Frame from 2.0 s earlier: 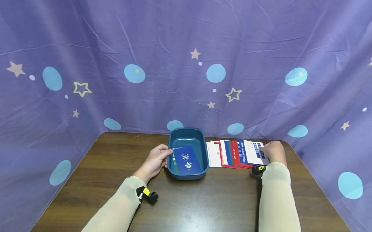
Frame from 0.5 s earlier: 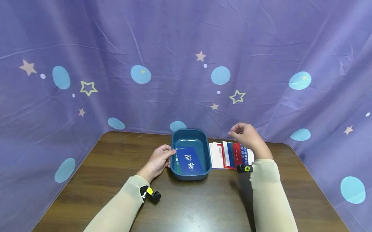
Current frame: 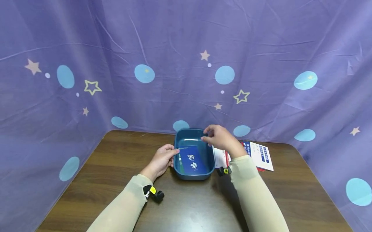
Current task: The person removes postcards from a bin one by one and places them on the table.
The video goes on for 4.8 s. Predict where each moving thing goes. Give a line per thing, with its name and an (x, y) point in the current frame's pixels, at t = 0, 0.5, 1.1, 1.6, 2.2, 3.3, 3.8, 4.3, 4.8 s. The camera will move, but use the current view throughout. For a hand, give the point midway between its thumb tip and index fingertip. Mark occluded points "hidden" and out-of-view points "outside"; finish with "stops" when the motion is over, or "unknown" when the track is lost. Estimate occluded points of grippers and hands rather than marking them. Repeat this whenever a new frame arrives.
blue postcard with two large white characters (幸运): (192, 161) (192, 161) (196, 152) (217, 139) (254, 137) (264, 153) stops
right hand: (199, 135) (184, 147) (190, 139) (218, 129) (254, 127) (265, 148) (263, 151) (251, 136) (228, 130)

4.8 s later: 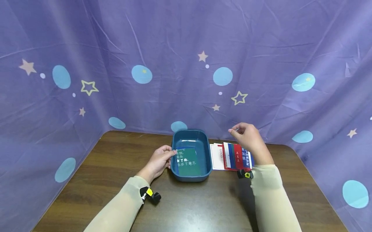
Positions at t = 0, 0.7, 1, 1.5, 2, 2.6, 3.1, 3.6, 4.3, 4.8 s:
green postcard with white text: (188, 162) (188, 162) (188, 162) (189, 163) (196, 149) (216, 140) (237, 139) (261, 148) (262, 156) (261, 156)
right hand: (226, 131) (183, 137) (181, 145) (182, 148) (195, 139) (216, 134) (237, 131) (263, 139) (263, 147) (258, 152)

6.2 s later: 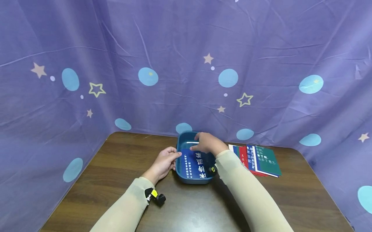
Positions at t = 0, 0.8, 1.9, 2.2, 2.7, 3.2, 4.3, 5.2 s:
blue postcard with a four-character heading and small text lines: (194, 164) (194, 164) (219, 138) (239, 139) (266, 146) (271, 157) (272, 162) (272, 162)
right hand: (189, 144) (186, 155) (218, 131) (237, 131) (266, 138) (272, 152) (257, 142) (198, 146)

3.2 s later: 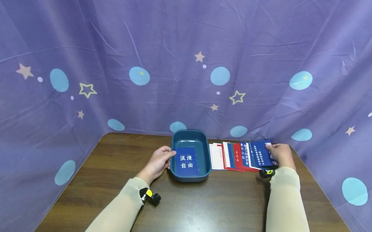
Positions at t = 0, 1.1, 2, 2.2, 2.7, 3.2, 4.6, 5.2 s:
blue postcard with four white characters (浪漫自由): (187, 161) (187, 161) (187, 161) (187, 161) (187, 161) (187, 162) (196, 144) (228, 140)
right hand: (265, 148) (250, 139) (192, 145) (184, 146) (178, 153) (180, 154) (193, 135) (224, 131)

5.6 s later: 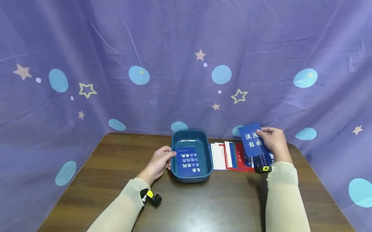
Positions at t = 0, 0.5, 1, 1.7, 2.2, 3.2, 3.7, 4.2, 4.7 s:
blue postcard with four white characters (浪漫自由): (254, 140) (268, 149) (267, 155) (268, 156) (268, 156) (265, 158) stops
right hand: (254, 130) (271, 143) (270, 150) (271, 152) (268, 149) (206, 140) (179, 148) stops

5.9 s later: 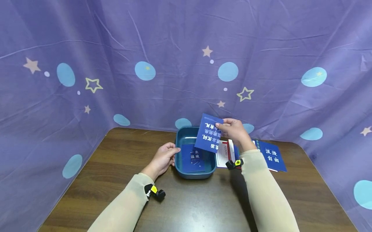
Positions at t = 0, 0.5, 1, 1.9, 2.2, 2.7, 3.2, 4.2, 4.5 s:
blue postcard with four lines of white text (生活): (210, 133) (249, 138) (275, 149) (273, 157) stops
blue postcard with small characters and shooting stars (一生温暖): (193, 159) (193, 159) (193, 159) (193, 159) (193, 159) (193, 159) (193, 159) (192, 156) (192, 149)
right hand: (212, 125) (251, 129) (278, 138) (271, 150) (271, 150) (239, 134) (191, 141) (186, 150) (187, 141)

